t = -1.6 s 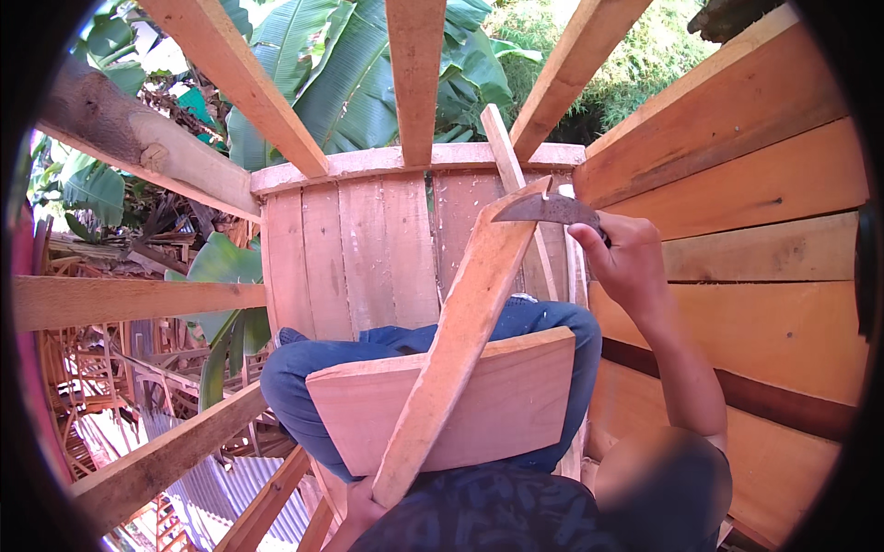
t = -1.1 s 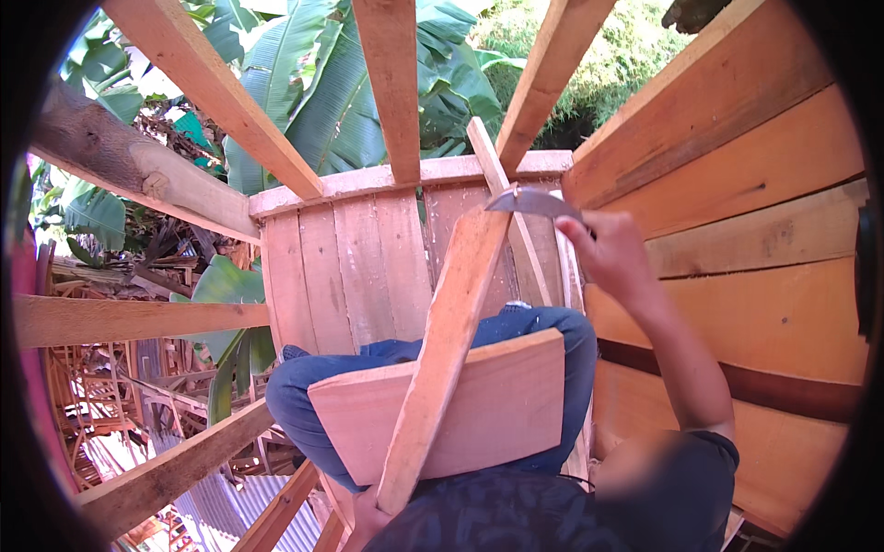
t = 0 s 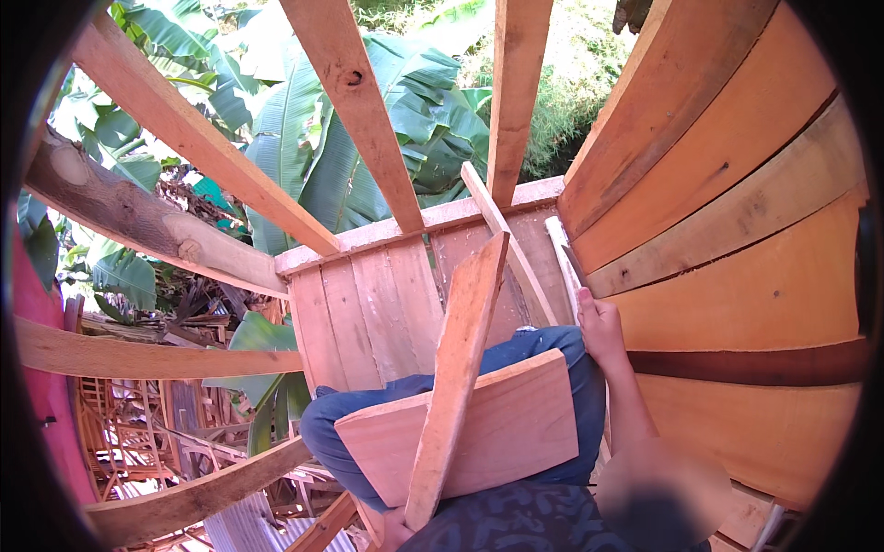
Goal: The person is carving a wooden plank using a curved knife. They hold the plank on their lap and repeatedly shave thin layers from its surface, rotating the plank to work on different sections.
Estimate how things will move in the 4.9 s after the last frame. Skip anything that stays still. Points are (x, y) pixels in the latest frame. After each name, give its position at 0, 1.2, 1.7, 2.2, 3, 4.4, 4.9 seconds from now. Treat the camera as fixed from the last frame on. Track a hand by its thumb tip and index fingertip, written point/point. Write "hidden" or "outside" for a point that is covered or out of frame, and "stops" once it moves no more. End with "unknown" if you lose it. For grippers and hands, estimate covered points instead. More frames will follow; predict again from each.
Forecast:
long wooden plank with angled end: (454, 378) (493, 389) (498, 389) (498, 388) (498, 386) (515, 388) (510, 388)
curved knife: (577, 276) (575, 269) (545, 292) (607, 185) (551, 272) (631, 192) (549, 310)
right hand: (582, 290)/(585, 325) (562, 280)/(605, 293) (532, 315)/(584, 313) (598, 205)/(635, 235) (534, 288)/(586, 285) (612, 212)/(648, 244) (532, 328)/(588, 319)

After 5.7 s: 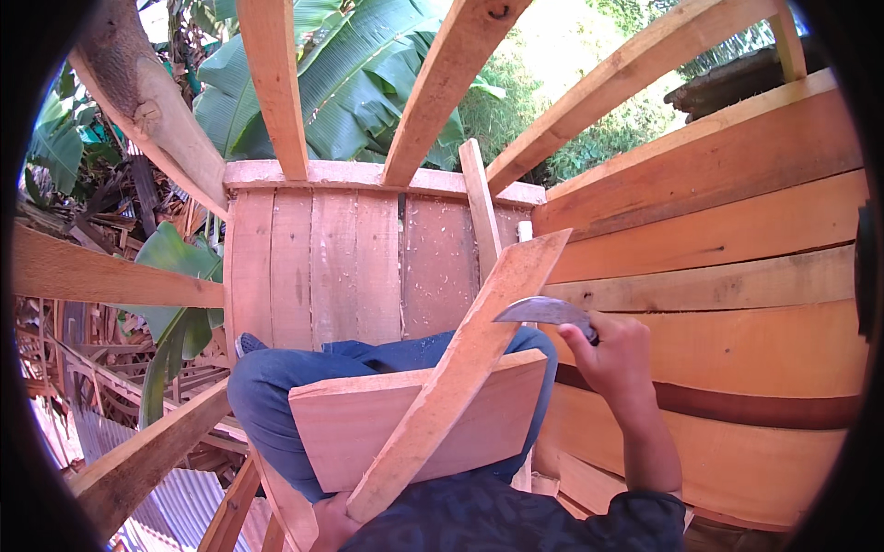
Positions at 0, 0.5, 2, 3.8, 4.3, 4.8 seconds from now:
long wooden plank with angled end: (459, 375) (466, 382) (443, 373) (404, 362) (404, 367) (408, 377)
curved knife: (568, 315) (653, 244) (612, 185) (710, 456) hidden hidden
left hand: (383, 511)/(360, 494) (381, 512)/(359, 496) (378, 516)/(365, 503) (376, 508)/(345, 495) (384, 512)/(350, 500) (381, 514)/(346, 506)
right hand: (564, 317)/(594, 325) (645, 256)/(650, 290) (607, 201)/(617, 242) (721, 463)/(683, 476) outside (726, 523)/(725, 531)

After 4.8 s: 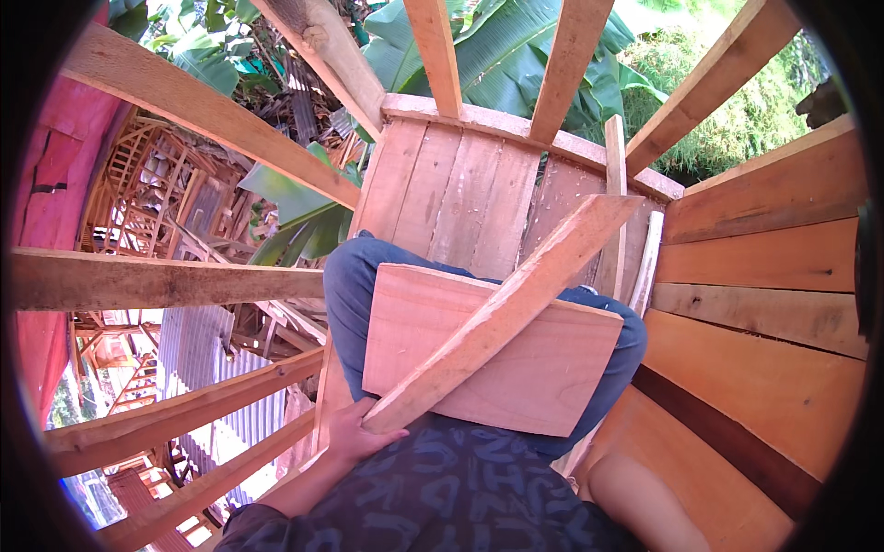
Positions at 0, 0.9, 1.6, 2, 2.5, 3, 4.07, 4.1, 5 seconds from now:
curved knife: hidden (510, 333) (651, 302) (524, 337) (547, 339) (625, 293) (553, 328) (531, 329) (535, 318)

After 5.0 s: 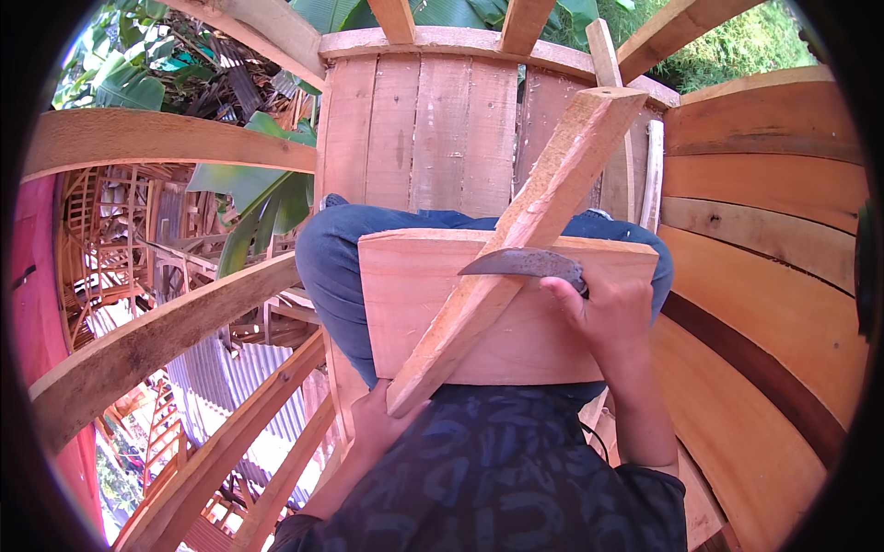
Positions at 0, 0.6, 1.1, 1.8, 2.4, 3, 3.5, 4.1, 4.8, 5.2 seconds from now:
long wooden plank with angled end: (510, 251) (519, 254) (518, 273) (507, 265) (486, 261) (588, 285) (597, 289) (568, 227) (566, 239) (563, 232)
curved knife: (552, 265) (627, 242) (639, 237) (723, 181) (645, 230) (644, 268) (686, 246) (567, 330) (584, 329) (584, 322)
left hand: (427, 405)/(398, 381) (428, 403)/(400, 379) (412, 413)/(392, 400) (406, 418)/(387, 407) (388, 421)/(363, 417) (462, 441)/(429, 400) (471, 445)/(460, 388) (480, 423)/(453, 370) (476, 438)/(448, 383) (472, 436)/(442, 383)
right hand: (545, 285)/(582, 289) (624, 254)/(639, 280) (628, 254)/(637, 272) (713, 193)/(710, 237) (647, 250)/(623, 278) (606, 293)/(565, 259) (657, 276)/(600, 229) (550, 352)/(581, 350) (553, 351)/(601, 338) (552, 345)/(605, 331)

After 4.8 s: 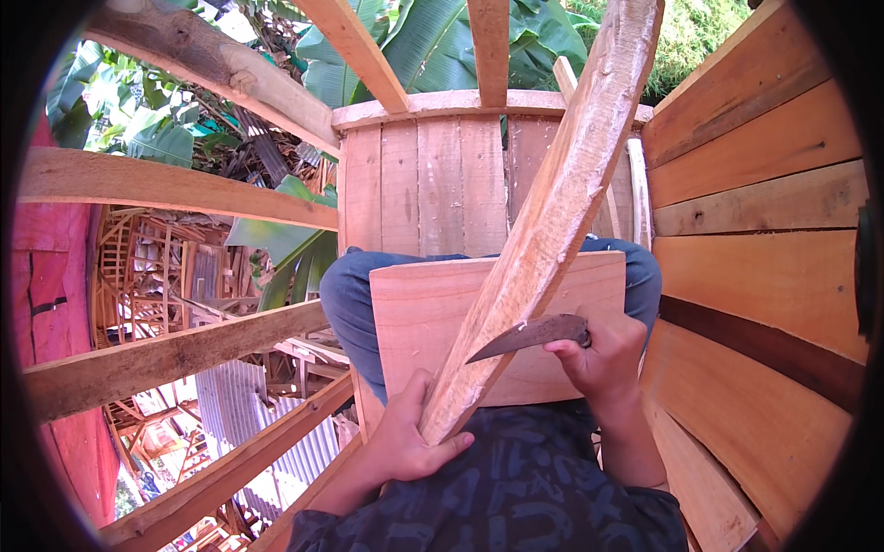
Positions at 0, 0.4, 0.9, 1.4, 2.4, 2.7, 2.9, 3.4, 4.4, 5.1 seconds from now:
long wooden plank with angled end: (537, 254) (532, 248) (514, 237) (525, 244) (529, 251) (556, 248) (529, 254) (527, 243) (550, 241) (549, 242)
curved knife: (559, 328) (556, 321) (537, 317) (731, 200) (543, 331) (569, 326) (769, 214) (589, 276) (572, 316) (552, 333)
left hand: (472, 438)/(446, 389) (468, 436)/(440, 389) (462, 426)/(432, 379) (457, 432)/(428, 391) (463, 437)/(434, 391) (471, 439)/(443, 393) (455, 442)/(428, 399) (457, 439)/(430, 398) stops
right hand: (528, 348)/(582, 338) (524, 340)/(582, 329) (509, 338)/(548, 332) (706, 224)/(689, 267) (514, 351)/(573, 340) (533, 340)/(598, 322) (748, 230)/(721, 267) (560, 295)/(592, 289) (552, 328)/(586, 324) (525, 358)/(566, 347)

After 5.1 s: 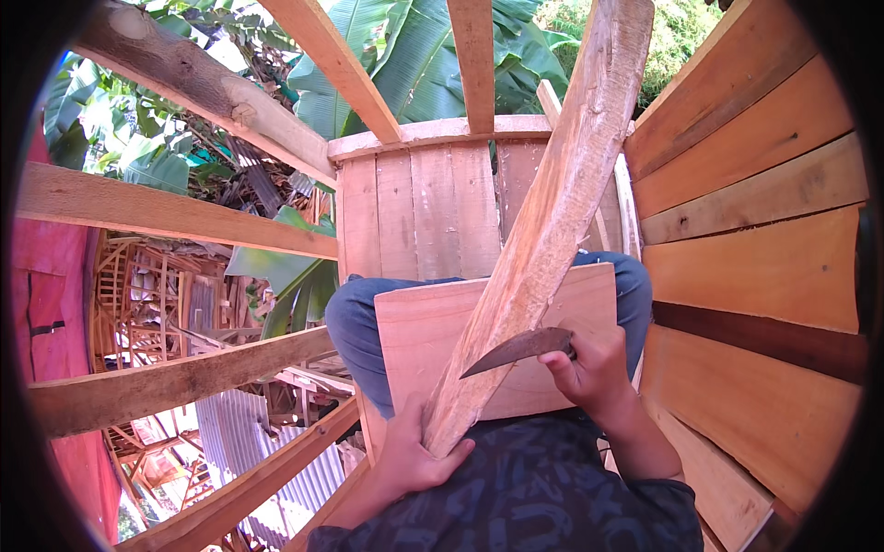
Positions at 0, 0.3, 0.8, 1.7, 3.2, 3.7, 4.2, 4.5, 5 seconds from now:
long wooden plank with angled end: (537, 258) (541, 262) (533, 258) (519, 260) (530, 288) (515, 295) (497, 297) (502, 311) (451, 363)
curved knife: (546, 341) (605, 287) (528, 370) (517, 383) (565, 313) (562, 295) (537, 298) (543, 304) (547, 308)
left hand: (468, 444)/(438, 407) (467, 451)/(440, 406) (468, 444)/(437, 407) (470, 437)/(437, 401) (494, 416)/(460, 361) (449, 455)/(444, 409) (440, 451)/(419, 409) (430, 432)/(401, 415) (365, 467)/(322, 413)
right hand: (521, 366)/(560, 354) (563, 331)/(581, 336) (534, 359)/(563, 357) (506, 394)/(540, 378) (506, 340)/(513, 320) (505, 320)/(508, 307) (485, 331)/(491, 324) (500, 322)/(497, 305) (527, 311)/(516, 280)

